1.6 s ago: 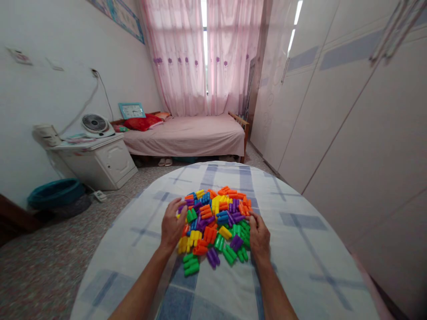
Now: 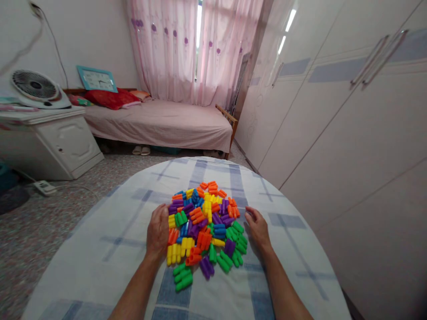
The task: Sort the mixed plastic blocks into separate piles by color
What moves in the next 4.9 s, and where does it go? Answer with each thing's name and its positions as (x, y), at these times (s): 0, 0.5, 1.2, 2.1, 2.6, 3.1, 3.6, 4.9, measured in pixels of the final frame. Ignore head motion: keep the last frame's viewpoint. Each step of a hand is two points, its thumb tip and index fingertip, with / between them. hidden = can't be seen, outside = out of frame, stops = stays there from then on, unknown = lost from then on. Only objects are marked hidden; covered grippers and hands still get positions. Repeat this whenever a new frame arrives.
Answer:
orange plastic block: (235, 212) (235, 212) (237, 220) (250, 216) (261, 211) stops
orange plastic block: hidden (243, 212) (243, 212) (243, 212) (243, 212) (242, 214) (240, 214) (269, 213)
right hand: (247, 212)/(246, 207) (239, 219)/(237, 206) (242, 219)/(239, 210) (257, 217)/(254, 209) (261, 215)/(264, 208) (237, 220)/(234, 212) (244, 218)/(239, 208) (265, 214)/(268, 204)

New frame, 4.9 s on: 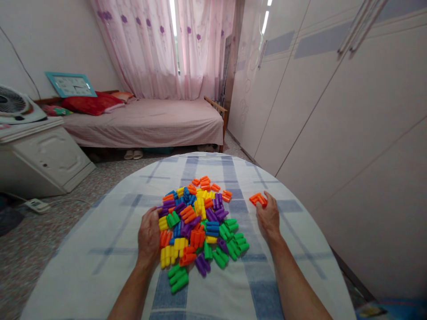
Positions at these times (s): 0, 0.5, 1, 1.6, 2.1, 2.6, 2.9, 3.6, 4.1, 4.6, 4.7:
orange plastic block: (227, 196) (227, 196) (228, 193) (247, 192) (244, 192) stops
orange plastic block: (216, 188) (216, 188) (216, 188) (216, 188) (216, 188) (212, 187) (215, 185) (245, 187) stops
right hand: (259, 202)/(262, 191) (236, 200)/(231, 191) (230, 196)/(229, 195) (254, 191)/(252, 187) (249, 192)/(246, 188) (215, 187)/(214, 184) (215, 187)/(214, 184) (245, 185)/(243, 183) (217, 182)/(216, 176) (197, 185)/(197, 181) (201, 186)/(200, 182)

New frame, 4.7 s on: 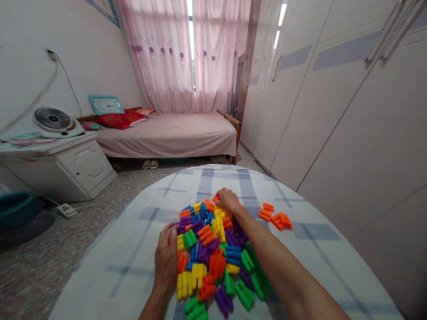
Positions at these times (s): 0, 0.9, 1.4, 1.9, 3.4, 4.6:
bunch of orange blocks: (218, 198) (246, 213) (246, 213) (246, 214) (273, 211) (273, 211)
orange plastic block: hidden (228, 224) (228, 224) (228, 224) (228, 224) (215, 216)
right hand: (217, 202)/(217, 197) (276, 203)/(274, 203) (269, 204)/(268, 198) (248, 219)/(246, 212) (240, 211)/(240, 207) (215, 223)/(215, 215)

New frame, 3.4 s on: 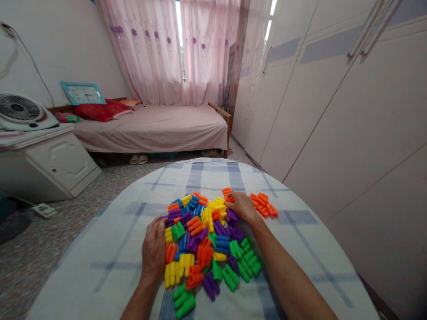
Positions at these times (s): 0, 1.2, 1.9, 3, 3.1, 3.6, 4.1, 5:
orange plastic block: (227, 192) (227, 192) (227, 192) (237, 187) (254, 183) (263, 200) (263, 200) hidden
orange plastic block: (216, 215) (203, 207) (246, 184) (263, 197) hidden hidden hidden hidden
green plastic block: hidden hidden (247, 245) (247, 245) (247, 245) (247, 245) (249, 242) (289, 235)
right hand: (228, 202)/(229, 198) (202, 214)/(202, 206) (245, 187)/(247, 185) (237, 189)/(235, 183) (251, 185)/(250, 179) (268, 193)/(267, 191) (245, 242)/(248, 226) (288, 235)/(286, 226)

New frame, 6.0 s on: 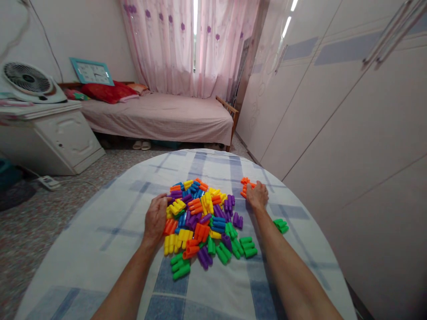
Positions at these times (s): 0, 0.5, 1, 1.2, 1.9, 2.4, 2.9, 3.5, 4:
green plastic block: (249, 247) (249, 247) (249, 243) (275, 219) (283, 220) stops
green plastic block: (238, 249) (238, 249) (238, 249) (238, 249) (236, 247) (255, 227) (268, 214) stops
right hand: (250, 185)/(257, 182) (248, 204)/(250, 195) (250, 246)/(247, 233) (270, 222)/(270, 212) (242, 244)/(241, 237) (258, 232)/(253, 224) (278, 214)/(278, 211) (235, 238)/(225, 224) (236, 245)/(227, 234)

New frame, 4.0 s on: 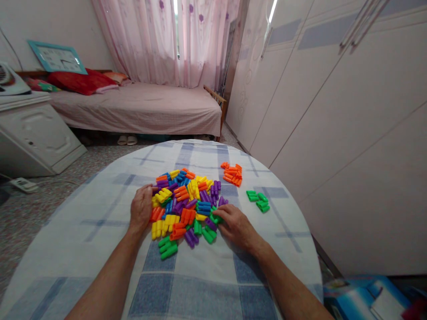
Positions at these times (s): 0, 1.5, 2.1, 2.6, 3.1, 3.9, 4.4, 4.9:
green plastic block: (216, 216) (215, 214) (231, 212) (263, 187) (259, 191) stops
purple plastic block: hidden hidden hidden hidden (160, 186) (155, 188) (153, 192) (147, 192)
left hand: (149, 189)/(158, 190) (148, 189)/(158, 190) (149, 189)/(157, 190) (149, 189)/(157, 190) (149, 189)/(157, 190) (142, 191)/(148, 189) (158, 195)/(151, 187) (148, 197)/(144, 187)
right hand: (222, 225)/(212, 216) (215, 221)/(213, 207) (242, 215)/(234, 208) (265, 192)/(265, 187) (261, 194)/(263, 187) (236, 195)/(234, 189) (232, 196)/(231, 189) (231, 197)/(229, 190)

